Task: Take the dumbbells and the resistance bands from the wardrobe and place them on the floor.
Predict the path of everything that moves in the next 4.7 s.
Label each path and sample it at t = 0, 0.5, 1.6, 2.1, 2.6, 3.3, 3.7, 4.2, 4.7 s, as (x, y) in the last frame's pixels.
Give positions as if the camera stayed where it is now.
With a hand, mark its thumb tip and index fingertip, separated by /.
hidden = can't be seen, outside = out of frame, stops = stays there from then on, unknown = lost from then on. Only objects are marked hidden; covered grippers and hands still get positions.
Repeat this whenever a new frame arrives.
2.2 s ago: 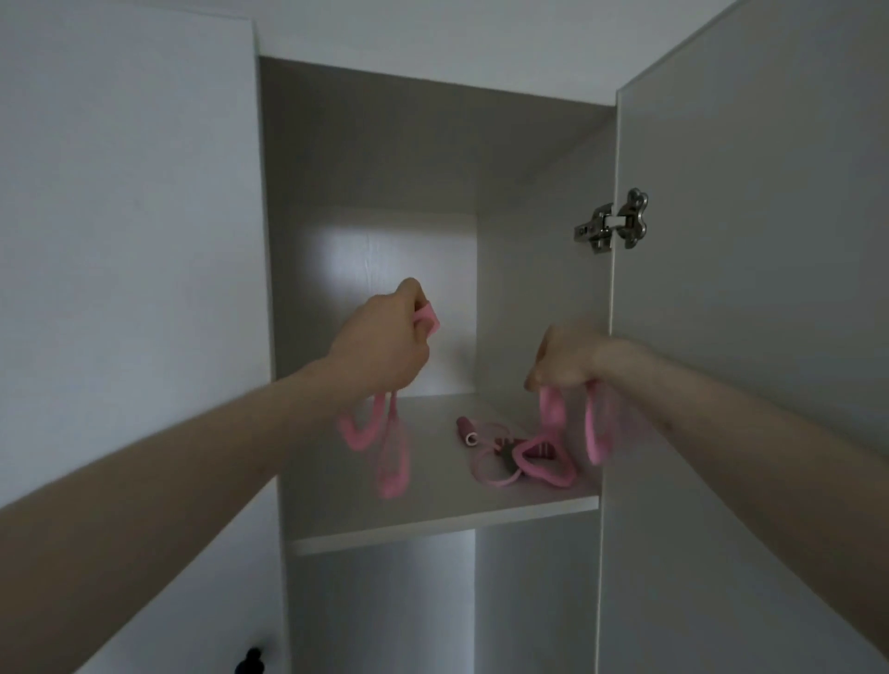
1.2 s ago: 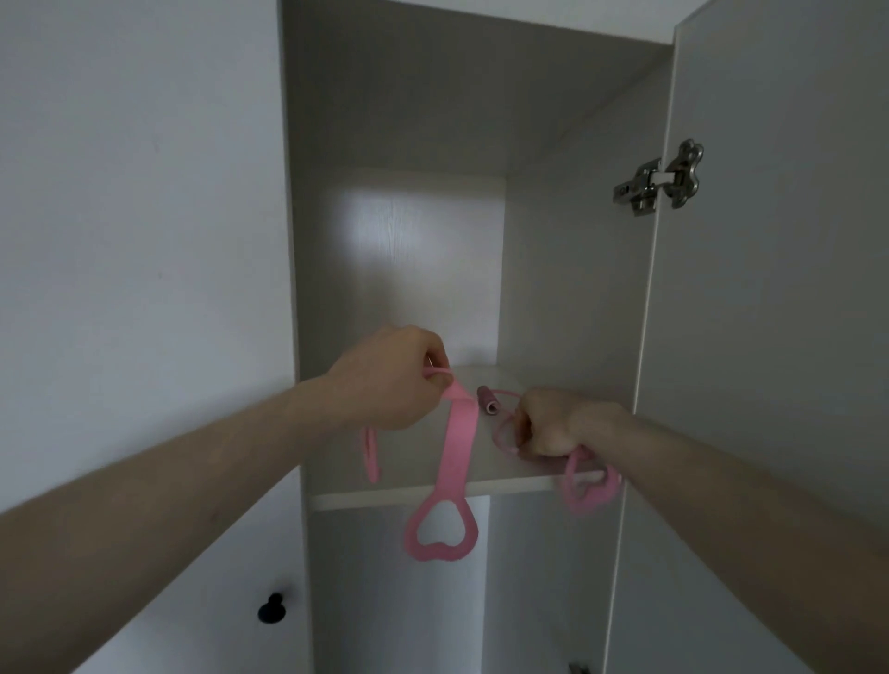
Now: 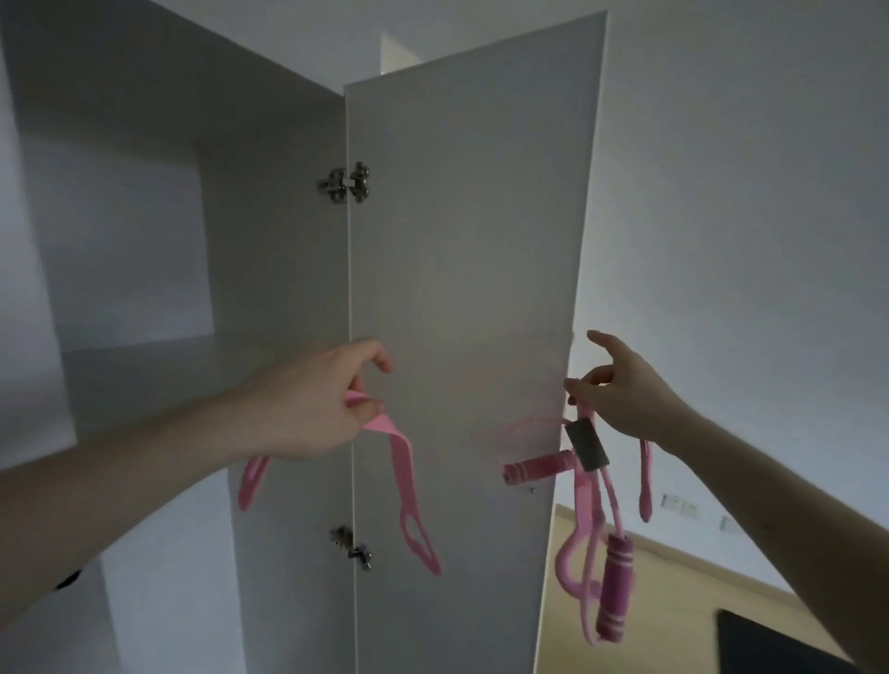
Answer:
pink flat resistance band with heart handles: (378, 421) (344, 497) outside outside outside (230, 607) (467, 517) (586, 492) (638, 492)
pink flat resistance band with heart handles: (586, 466) (578, 461) (346, 617) (267, 612) (284, 563) (368, 534) (580, 544) (687, 570) (708, 566)
pink figure-eight tube band with grey sleeve: (586, 445) (583, 474) (355, 631) (278, 623) (234, 610) (356, 553) (556, 538) (662, 551) (696, 549)
white wardrobe door: (461, 375) (461, 381) (312, 405) (288, 396) (280, 392) (239, 416) (239, 416) hidden hidden
left hand: (386, 397)/(395, 367) (362, 464)/(375, 436) (169, 663)/(211, 618) outside/(33, 642) outside/(5, 635) (261, 567)/(269, 550) (472, 502)/(478, 501) (585, 487)/(596, 488) (630, 492)/(646, 490)
right hand: (566, 378)/(588, 329) (564, 419)/(552, 405) (311, 561)/(265, 484) (239, 564)/(202, 470) (204, 548)/(167, 460) (342, 490)/(323, 443) (535, 495)/(528, 467) (665, 521)/(668, 506) (715, 537)/(733, 535)

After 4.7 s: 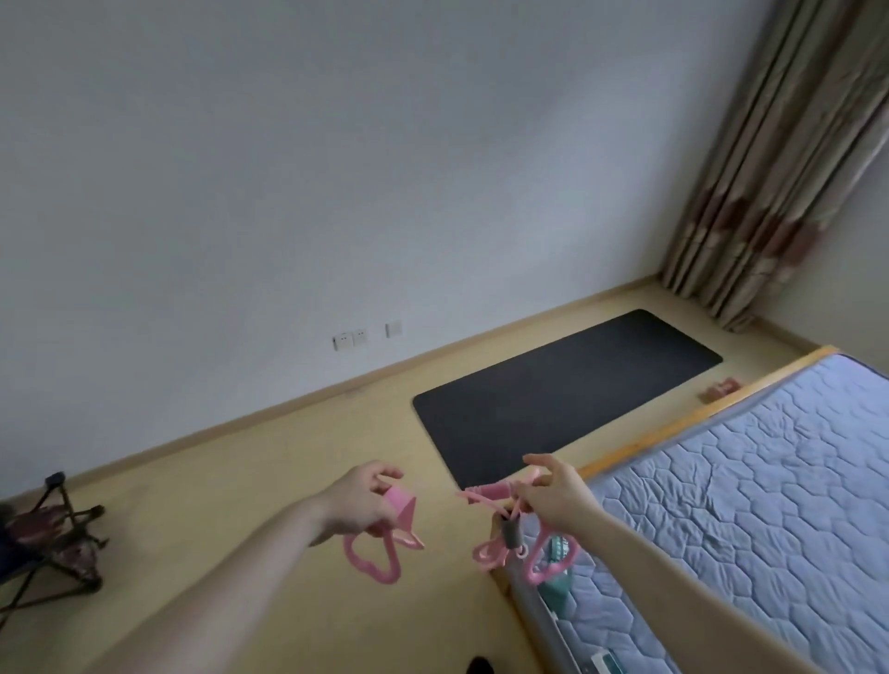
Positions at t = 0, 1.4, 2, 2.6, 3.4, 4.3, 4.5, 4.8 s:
pink flat resistance band with heart handles: (397, 506) (496, 273) (610, 255) (689, 257) (738, 321) (690, 368) (684, 371) (695, 353)
pink flat resistance band with heart handles: (536, 545) (540, 345) (641, 327) (709, 316) (747, 348) (720, 370) (711, 376) (708, 365)
pink figure-eight tube band with grey sleeve: (510, 528) (546, 346) (641, 329) (713, 318) (744, 353) (717, 374) (707, 380) (702, 373)
left hand: (391, 528)/(401, 481) (501, 305)/(512, 309) (603, 290)/(611, 289) (672, 292)/(682, 296) (717, 347)/(728, 350) (656, 400)/(666, 407) (654, 406)/(654, 409) (671, 385)/(673, 390)
right hand: (521, 494)/(524, 460) (556, 328)/(580, 327) (651, 312)/(670, 315) (720, 308)/(734, 312) (753, 348)/(762, 349) (725, 371)/(732, 369) (713, 376)/(722, 377) (708, 369)/(717, 373)

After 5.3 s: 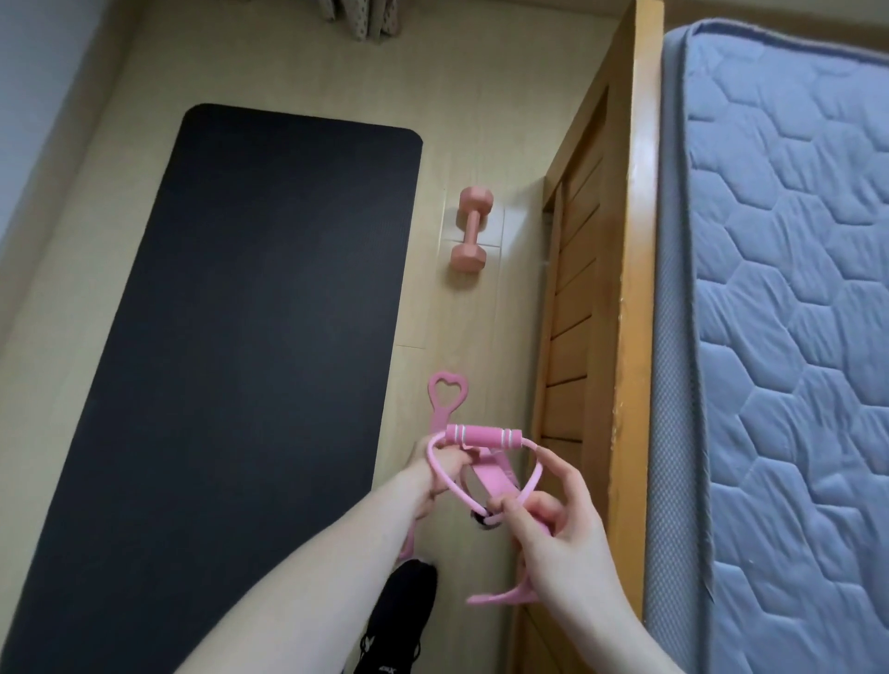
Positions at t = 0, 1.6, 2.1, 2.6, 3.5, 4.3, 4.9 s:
pink flat resistance band with heart handles: (436, 434) (432, 455) (429, 458) (429, 458) (429, 458) (426, 468) (414, 495)
pink flat resistance band with heart handles: (500, 481) hidden (480, 472) (481, 475) (481, 475) (481, 484) (480, 502)
pink figure-eight tube band with grey sleeve: (483, 509) hidden (475, 507) outside outside outside outside
left hand: (475, 459)/(484, 448) (418, 372)/(422, 365) (390, 485)/(402, 465) (383, 658)/(405, 612) outside (385, 585)/(395, 543) outside

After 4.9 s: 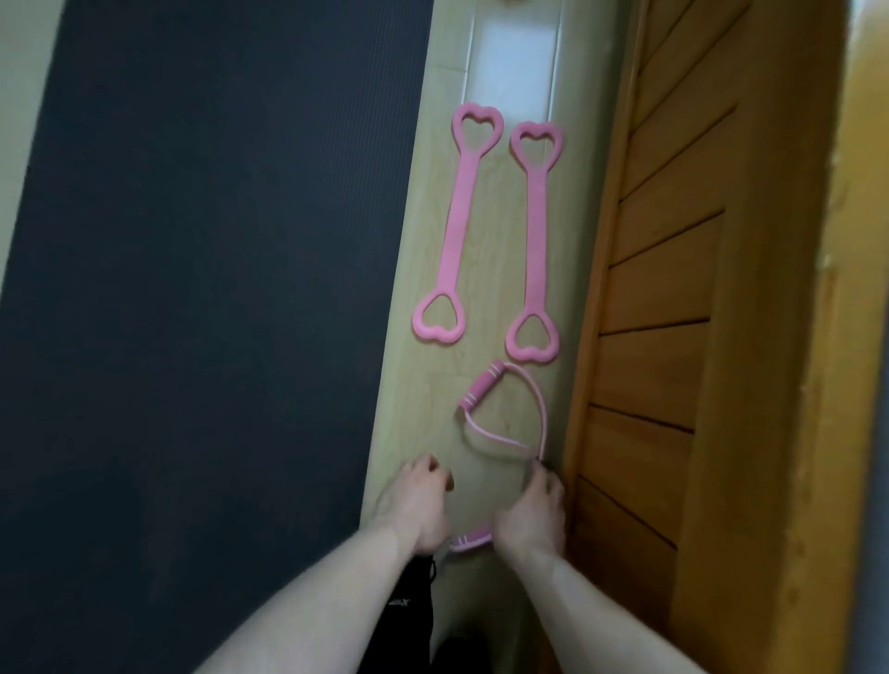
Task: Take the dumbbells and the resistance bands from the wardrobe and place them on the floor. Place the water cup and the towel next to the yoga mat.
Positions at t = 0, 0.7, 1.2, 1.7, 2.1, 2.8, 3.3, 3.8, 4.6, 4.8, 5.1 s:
pink figure-eight tube band with grey sleeve: (535, 466) (518, 494) (497, 538) outside outside outside hidden hidden hidden hidden hidden
left hand: (437, 510)/(448, 476) (340, 595)/(369, 575) outside/(324, 642) unknown
right hand: (506, 508)/(533, 460) (470, 597)/(473, 564) outside/(432, 612) outside unknown

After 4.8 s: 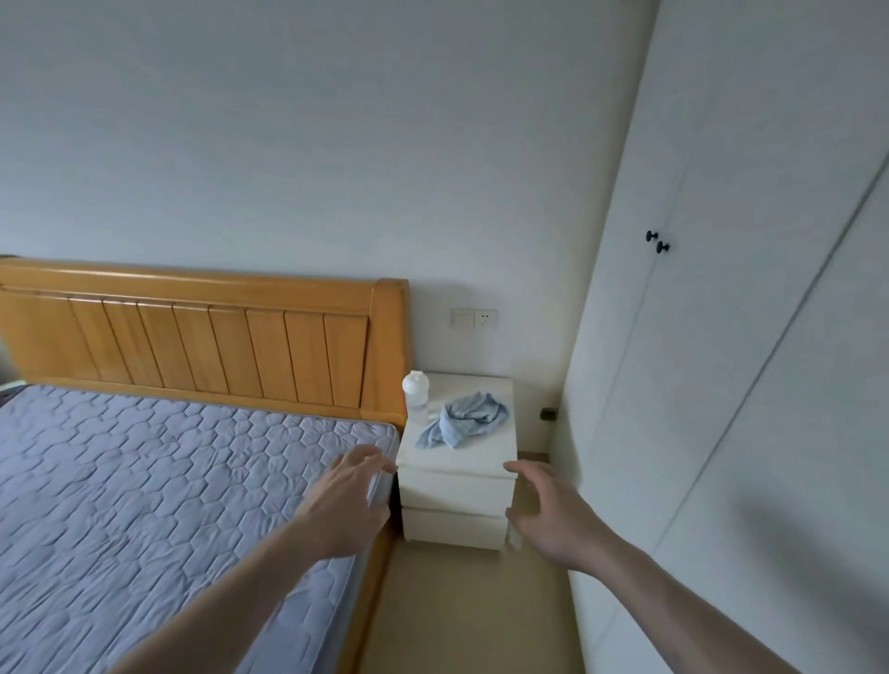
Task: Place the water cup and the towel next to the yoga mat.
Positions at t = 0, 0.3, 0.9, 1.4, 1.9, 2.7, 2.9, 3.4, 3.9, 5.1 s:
translucent water cup with white lid: (415, 393) (415, 393) (415, 393) (415, 393) (418, 389) (344, 457) (305, 533) outside hidden hidden
light blue towel: (464, 420) (464, 420) (464, 420) (464, 420) (462, 424) (384, 434) (340, 489) outside hidden hidden
left hand: (386, 503)/(396, 464) (391, 429)/(396, 403) (415, 375)/(414, 363) (423, 377)/(414, 358) (425, 386)/(415, 365) (372, 437)/(330, 423) (342, 503)/(282, 500) outside unknown
right hand: (510, 507)/(506, 461) (486, 429)/(483, 400) (484, 383)/(486, 372) (461, 387)/(469, 374) (461, 415)/(460, 409) (397, 425)/(372, 415) (357, 474)/(327, 465) outside unknown

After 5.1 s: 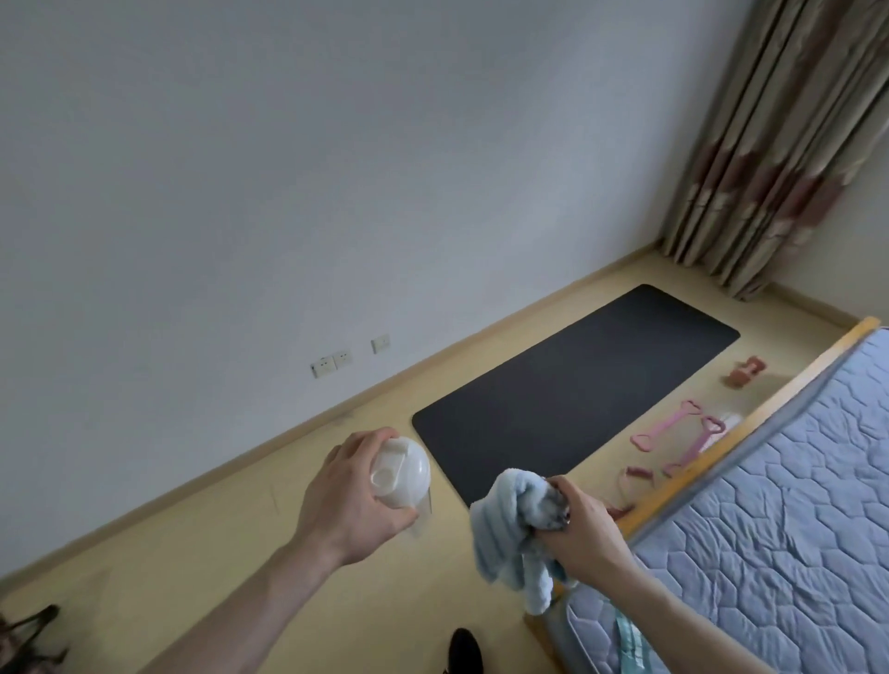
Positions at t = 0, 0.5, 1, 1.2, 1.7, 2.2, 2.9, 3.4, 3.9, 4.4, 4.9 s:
translucent water cup with white lid: (400, 477) (363, 311) (375, 244) (404, 232) (453, 215) (487, 207) (492, 204) (486, 199) (515, 180) (548, 162) (579, 146)
light blue towel: (517, 532) (445, 355) (437, 302) (461, 296) (503, 277) (518, 275) (504, 257) (509, 249) (535, 228) (561, 196) (591, 177)
left hand: (420, 512)/(398, 431) (377, 335)/(364, 286) (382, 264)/(385, 231) (409, 251)/(414, 221) (453, 233)/(464, 207) (482, 223)/(500, 202) (483, 216)/(507, 201) (479, 213)/(500, 193) (508, 192)/(527, 176) (542, 171)/(561, 158) (574, 155)/(591, 142)
right hand: (539, 540)/(539, 509) (468, 354)/(460, 336) (448, 305)/(454, 291) (476, 295)/(478, 285) (511, 280)/(520, 273) (521, 280)/(530, 274) (507, 264)/(518, 256) (515, 250)/(527, 245) (544, 227)/(551, 224) (568, 196)/(575, 195) (599, 174)/(606, 173)

